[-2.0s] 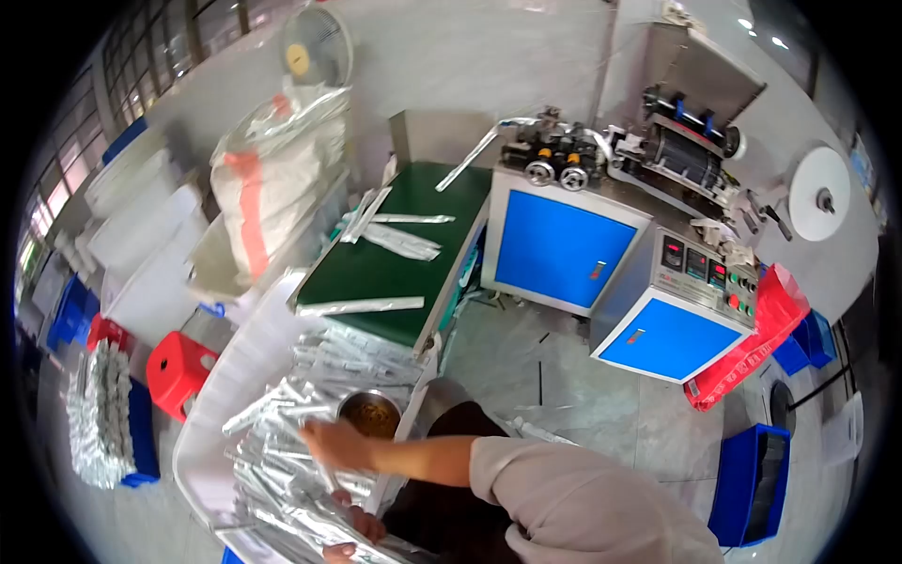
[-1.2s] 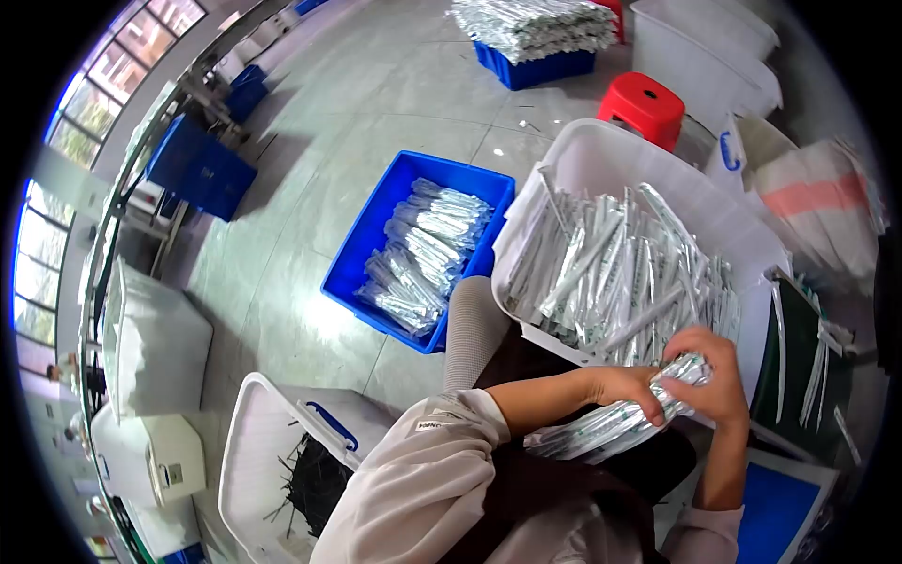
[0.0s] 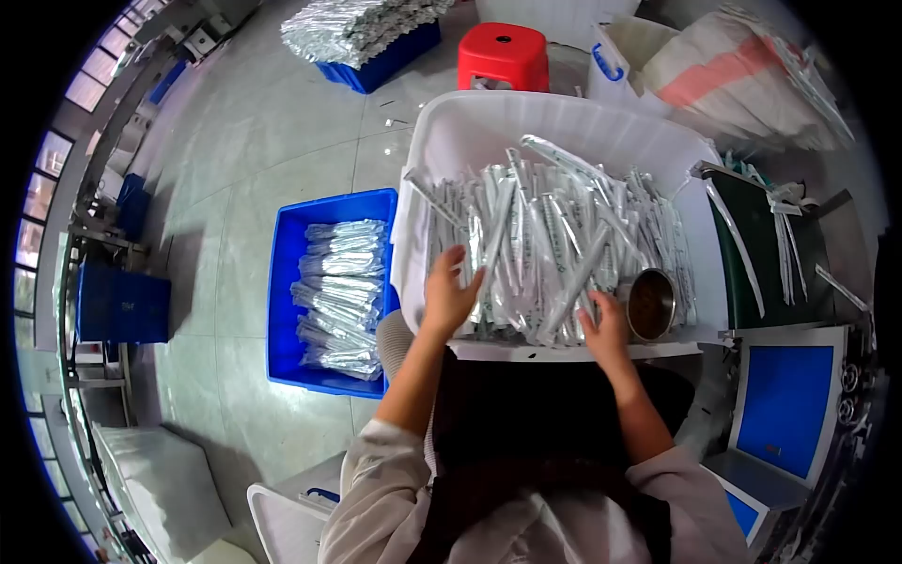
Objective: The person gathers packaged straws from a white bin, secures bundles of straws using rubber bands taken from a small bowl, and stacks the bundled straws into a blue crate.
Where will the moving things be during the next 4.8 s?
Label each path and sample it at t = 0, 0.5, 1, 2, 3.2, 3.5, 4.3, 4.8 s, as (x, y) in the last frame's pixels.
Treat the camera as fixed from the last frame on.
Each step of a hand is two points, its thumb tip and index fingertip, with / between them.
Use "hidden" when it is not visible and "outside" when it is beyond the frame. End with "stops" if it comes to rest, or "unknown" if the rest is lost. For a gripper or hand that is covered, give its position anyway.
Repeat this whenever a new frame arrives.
bundle of wrapped straws: hidden (542, 260) (530, 255) (512, 260) (543, 312) (561, 325) (598, 354) (593, 370)
left hand: (481, 270)/(453, 250) (539, 258)/(495, 255) (524, 254)/(511, 265) (497, 267)/(474, 269) (550, 297)/(545, 278) (561, 323)/(577, 296) (596, 340)/(618, 332) (606, 346)/(615, 328)
right hand: (581, 313)/(593, 295) (557, 279)/(590, 262) (541, 267)/(587, 246) (529, 277)/(574, 245) (545, 370)/(544, 320) (553, 389)/(537, 360) (610, 218)/(594, 216) (636, 268)/(611, 246)

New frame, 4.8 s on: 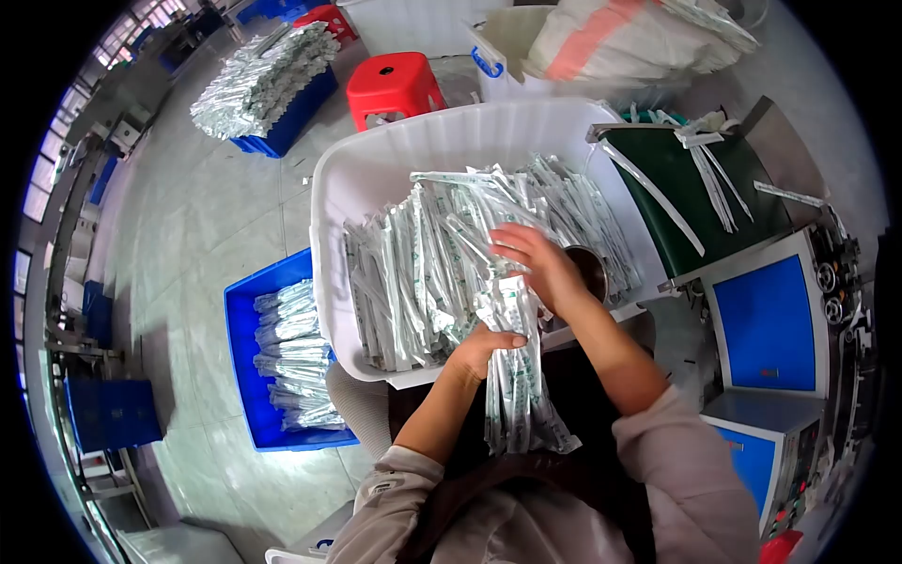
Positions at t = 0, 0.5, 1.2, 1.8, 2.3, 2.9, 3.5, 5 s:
bundle of wrapped straws: (516, 367) (487, 372) (492, 367) (512, 361) (492, 375) (470, 414) (464, 405) hidden
left hand: (519, 340)/(530, 319) (474, 353)/(509, 308) (501, 339)/(503, 324) (538, 351)/(534, 327) (508, 392)/(524, 368) (505, 404)/(516, 379) (479, 411)/(505, 375) (429, 263)/(414, 285)
right hand: (518, 257)/(494, 243) (492, 429)/(478, 409) (570, 281)/(569, 283) (563, 275)/(566, 271) (536, 265)/(529, 256) (462, 373)/(435, 292) (453, 358)/(423, 303) (432, 275)/(455, 259)

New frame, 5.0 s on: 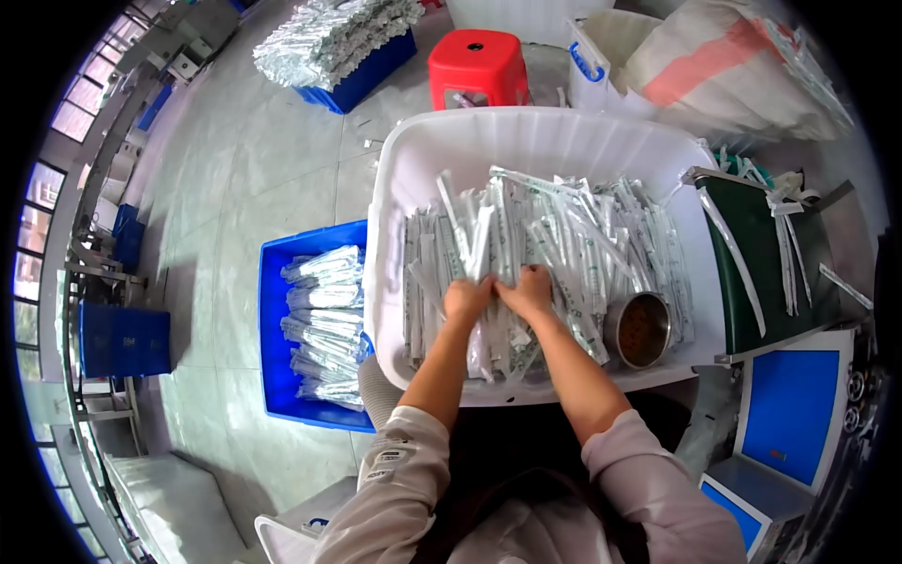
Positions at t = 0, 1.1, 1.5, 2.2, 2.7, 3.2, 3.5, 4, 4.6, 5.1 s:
bundle of wrapped straws: hidden (494, 266) (528, 281) (547, 388) (555, 404) (540, 391) (536, 393) (561, 391) (561, 403) (572, 410)
left hand: (496, 274)/(472, 291) (458, 292)/(430, 293) (479, 292)/(479, 296) (571, 416)/(584, 401) (599, 434)/(619, 414) (592, 413)/(598, 393) (581, 414)/(587, 401) (599, 427)/(603, 394) (553, 480)/(601, 442) (555, 476)/(588, 450)
right hand: (496, 286)/(522, 273) (495, 301)/(529, 265) (511, 315)/(534, 288) (575, 351)/(575, 305) (617, 358)/(607, 336) (625, 331)/(622, 331) (627, 331)/(623, 331) (633, 335)/(633, 333) (668, 313)/(659, 308) (587, 451)/(609, 368)

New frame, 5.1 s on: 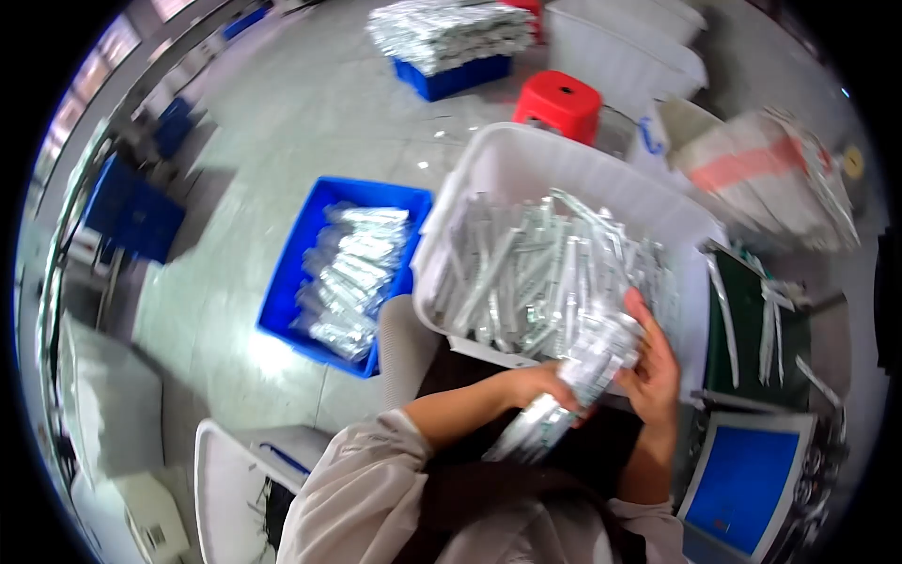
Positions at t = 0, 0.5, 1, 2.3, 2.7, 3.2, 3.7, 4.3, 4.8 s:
bundle of wrapped straws: (571, 388) (584, 387) (363, 269) (372, 218) stops
bundle of wrapped straws: hidden hidden hidden (584, 294) (564, 333) (543, 357) (534, 328) (568, 379) (579, 379)
left hand: (570, 407)/(595, 398) (572, 412)/(584, 385) (378, 252)/(397, 256) (502, 291)/(490, 265) (555, 278)/(579, 304) (546, 333)/(560, 332) (536, 342)/(560, 318) (567, 351)/(605, 357) (593, 369)/(602, 360)
right hand: (615, 364)/(639, 303) (611, 359)/(584, 291) (524, 334)/(532, 308) (588, 289)/(611, 279) (570, 322)/(566, 321) (568, 363)/(574, 363) (577, 199)/(598, 174) (557, 306)/(560, 311) (618, 355)/(615, 357)

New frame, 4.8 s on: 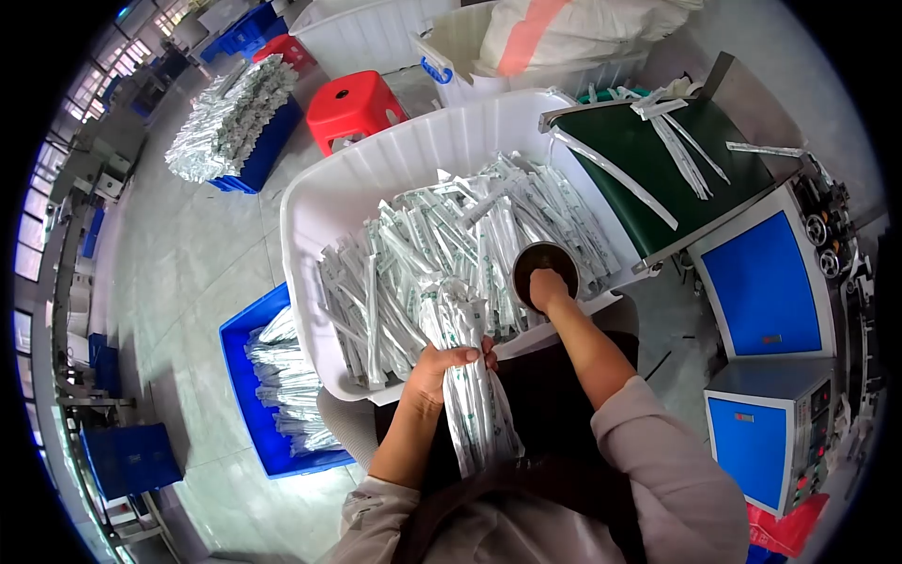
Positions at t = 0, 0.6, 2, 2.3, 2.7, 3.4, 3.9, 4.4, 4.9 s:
bundle of wrapped straws: (469, 374) (466, 383) (480, 425) (424, 395) (272, 459) hidden hidden hidden hidden
left hand: (473, 357)/(484, 336) (478, 365)/(483, 343) (514, 424)/(533, 397) (471, 467)/(475, 433) (290, 461)/(295, 448) (371, 312)/(338, 329) (373, 292)/(349, 320) (371, 298)/(347, 332) (364, 302)/(360, 302)
right hand: (536, 288)/(537, 291) (499, 315)/(497, 310) (503, 410)/(452, 386) (417, 413)/(396, 387) (343, 424)/(333, 400) (382, 331)/(398, 308) (375, 337)/(389, 312) (368, 338)/(386, 307) (373, 327)/(373, 320)

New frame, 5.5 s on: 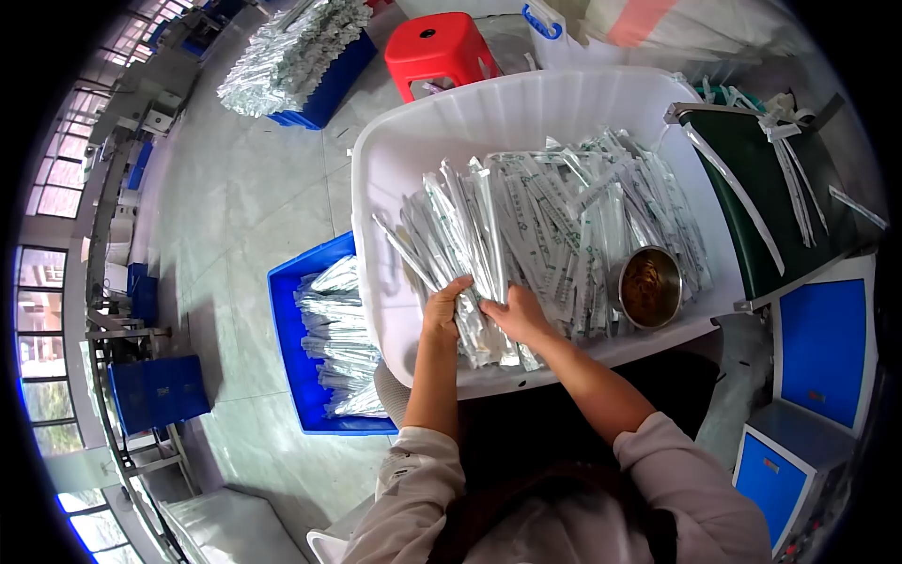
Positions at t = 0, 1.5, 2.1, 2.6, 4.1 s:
bundle of wrapped straws: (462, 268) (503, 358) (554, 418) (580, 428) (566, 417)
left hand: (468, 281)/(470, 276) (527, 424)/(527, 384) (561, 447)/(586, 404) (560, 414)/(617, 377) (584, 412)/(589, 367)
right hand: (481, 306)/(494, 300) (496, 323)/(471, 292) (522, 396)/(558, 264) (542, 375)/(531, 325) (646, 282)/(645, 279)

